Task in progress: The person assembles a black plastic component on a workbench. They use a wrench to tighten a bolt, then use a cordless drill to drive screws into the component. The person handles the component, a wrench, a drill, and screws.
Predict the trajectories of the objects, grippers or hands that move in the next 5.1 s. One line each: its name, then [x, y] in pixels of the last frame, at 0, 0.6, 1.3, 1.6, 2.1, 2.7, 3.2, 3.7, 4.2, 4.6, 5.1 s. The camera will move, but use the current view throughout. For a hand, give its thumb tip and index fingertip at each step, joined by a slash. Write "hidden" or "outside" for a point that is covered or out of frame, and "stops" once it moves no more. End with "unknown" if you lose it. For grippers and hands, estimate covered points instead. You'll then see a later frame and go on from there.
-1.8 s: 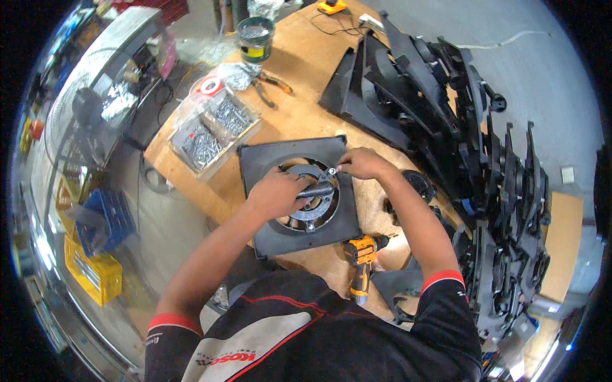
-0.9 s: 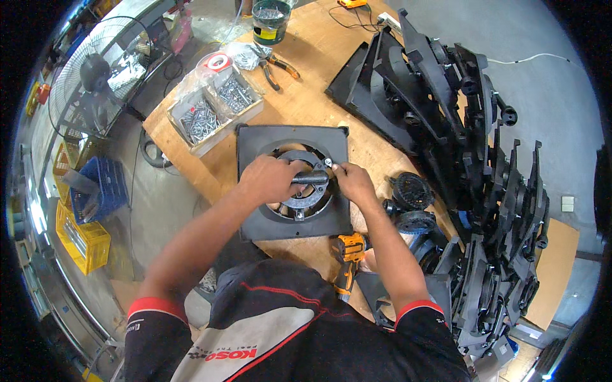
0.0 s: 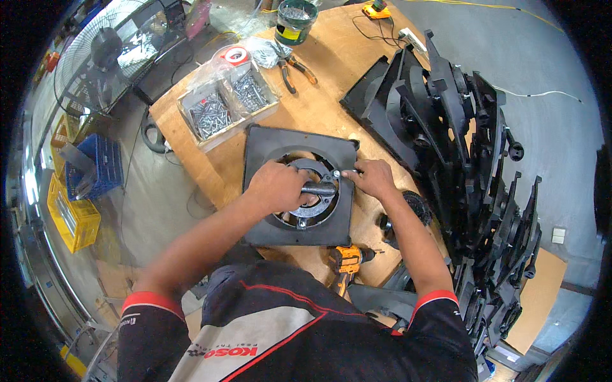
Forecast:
silver combination wrench: [345, 174] [341, 179] [345, 170] [343, 170] [344, 170] [345, 177] [358, 167] [244, 162] [249, 165] [263, 154] [295, 147]
right hand: [343, 175]/[358, 174] [342, 182]/[353, 189] [346, 174]/[353, 168] [345, 173]/[354, 166] [346, 174]/[353, 164] [346, 179]/[355, 172] [359, 169]/[367, 172] [285, 178]/[294, 161] [338, 181]/[335, 175] [340, 186]/[337, 181] [338, 185]/[335, 184]

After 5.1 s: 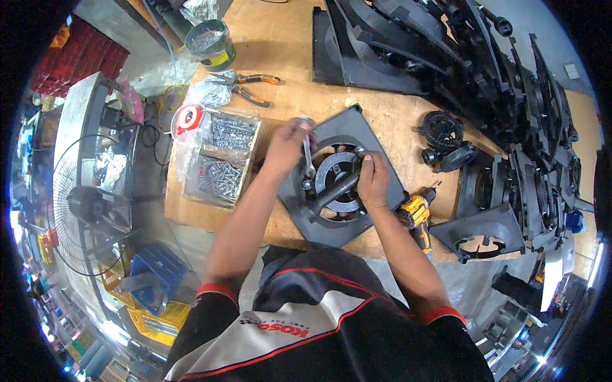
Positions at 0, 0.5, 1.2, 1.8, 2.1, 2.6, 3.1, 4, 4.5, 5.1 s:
silver combination wrench: [307, 151] [276, 191] [280, 180] [315, 156] [278, 145] [276, 189] [280, 179] [294, 161] [307, 154] [282, 176]
left hand: [306, 125]/[312, 126] [264, 190]/[256, 189] [271, 172]/[275, 170] [323, 146]/[320, 143] [276, 125]/[282, 131] [257, 185]/[268, 181] [266, 168]/[274, 167] [296, 143]/[298, 147] [315, 142]/[316, 142] [267, 163]/[276, 162]

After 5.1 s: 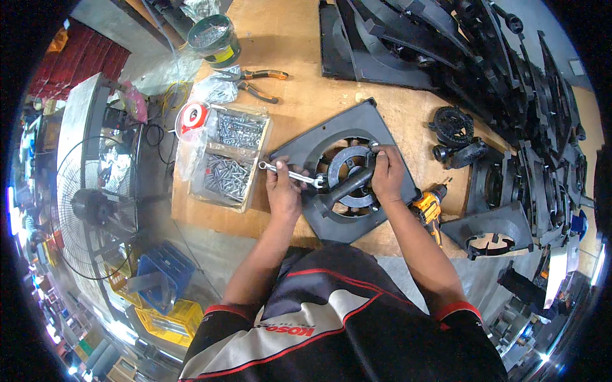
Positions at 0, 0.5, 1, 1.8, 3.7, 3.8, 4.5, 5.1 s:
black square stove grate with burner attached: [345, 174] [345, 175] [344, 175] [345, 174] [317, 148] [316, 147] [576, 212] [566, 200]
left hand: [276, 161]/[285, 160] [273, 162]/[282, 158] [280, 161]/[288, 158] [293, 144]/[304, 144] [334, 177]/[331, 145] [335, 182]/[333, 148] unknown
right hand: [382, 153]/[376, 150] [382, 153]/[377, 150] [382, 153]/[376, 151] [380, 154]/[376, 152] [444, 237]/[454, 229] [443, 241]/[452, 233] [480, 258]/[480, 253] [418, 297]/[416, 296]

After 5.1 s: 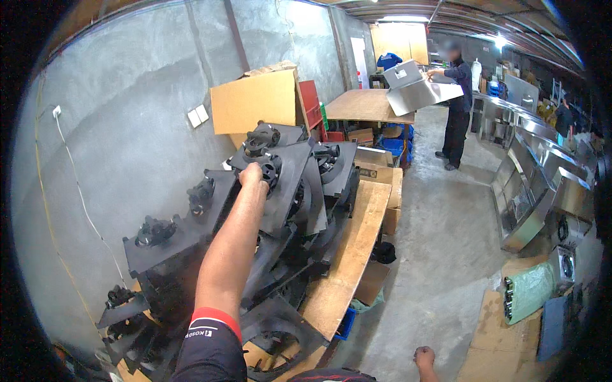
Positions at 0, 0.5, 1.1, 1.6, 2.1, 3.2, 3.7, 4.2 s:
black square stove grate with burner attached: [275, 180] [234, 265] stops
black square stove grate with open center: [275, 344] [275, 344] [268, 343] outside outside outside outside outside
left hand: [257, 164]/[256, 162] [235, 195]/[234, 189] [222, 357]/[221, 352] outside outside outside outside outside
right hand: [417, 351]/[415, 352] [397, 325]/[399, 323] [310, 307]/[314, 301] [206, 353]/[213, 346] outside outside outside outside

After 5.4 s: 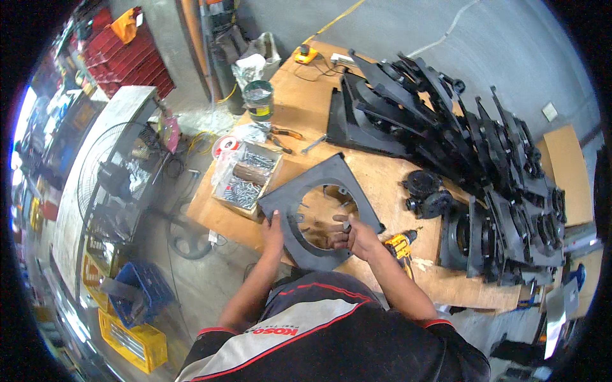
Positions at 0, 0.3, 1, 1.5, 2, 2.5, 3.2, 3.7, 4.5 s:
black square stove grate with open center: [321, 214] [320, 215] [329, 216] [333, 215] stops
left hand: [275, 210]/[278, 210] [275, 212]/[276, 211] [298, 218]/[290, 220] [300, 216]/[292, 220] [296, 212]/[291, 224] [317, 216]/[311, 201] [318, 226]/[310, 215] [318, 226]/[310, 214] [320, 229]/[313, 219]
right hand: [350, 213]/[332, 218] [355, 212]/[335, 211] [320, 258]/[318, 251] [284, 124]/[283, 107] [345, 250]/[347, 230] [347, 243]/[346, 225] [352, 220]/[359, 221] [354, 217]/[357, 218] [354, 219]/[356, 216]

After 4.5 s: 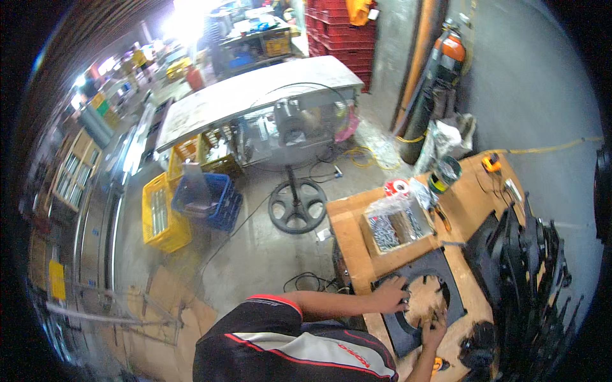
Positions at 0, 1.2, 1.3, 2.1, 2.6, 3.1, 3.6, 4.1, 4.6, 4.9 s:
silver combination wrench: [451, 244] [451, 244] [446, 241] [469, 295] [484, 365] [482, 357] [487, 361] [472, 344] [474, 339] [455, 346]
black square stove grate with open center: [421, 301] [408, 297] [408, 297] [405, 296] [402, 283] [402, 285] [421, 296] stops
round black cast burner with pipe: hidden [478, 355] [478, 355] [478, 355] [478, 354] [468, 354] [473, 353] [451, 331] [435, 329] [441, 324]
left hand: [403, 305]/[405, 294] [393, 273]/[396, 258] [392, 274]/[395, 258] [391, 272]/[397, 258] [388, 263]/[392, 249] [389, 266]/[393, 251] [418, 302]/[422, 291] [433, 338]/[439, 305] [439, 321]/[444, 316] [439, 319]/[440, 326]
right hand: [426, 319]/[429, 318] [444, 254]/[444, 249] [443, 246]/[442, 242] [461, 295]/[462, 290] [478, 359]/[484, 362] [471, 362]/[481, 357] [473, 356]/[484, 358] [456, 335]/[466, 341] [457, 337]/[460, 330] [438, 340]/[463, 319]

